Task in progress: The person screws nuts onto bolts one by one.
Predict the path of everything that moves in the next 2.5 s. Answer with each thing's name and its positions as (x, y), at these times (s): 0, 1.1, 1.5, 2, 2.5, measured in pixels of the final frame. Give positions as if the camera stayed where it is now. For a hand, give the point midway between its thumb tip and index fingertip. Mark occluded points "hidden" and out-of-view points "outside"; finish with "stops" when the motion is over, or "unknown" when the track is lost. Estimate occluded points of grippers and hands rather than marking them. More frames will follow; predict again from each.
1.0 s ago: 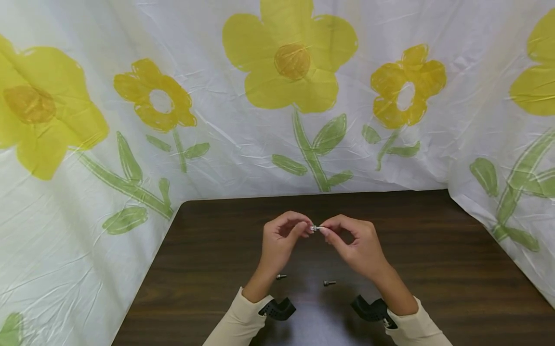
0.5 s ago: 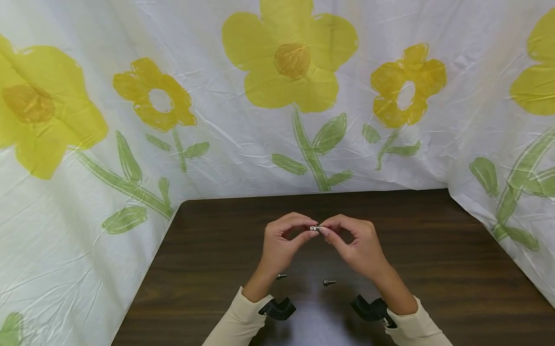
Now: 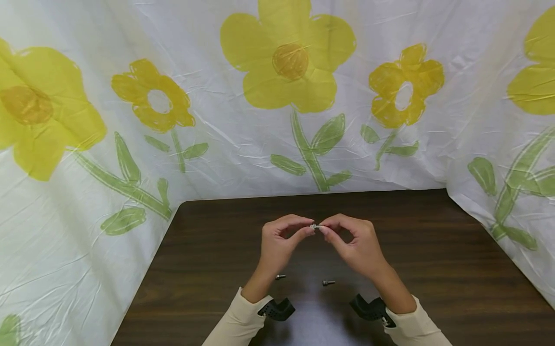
silver bolt with nut: (316, 227) (313, 236) (315, 239) (315, 242) hidden
left hand: (309, 226) (307, 236) (310, 239) (310, 241) unknown
right hand: (318, 231) (313, 239) (315, 241) (314, 243) unknown

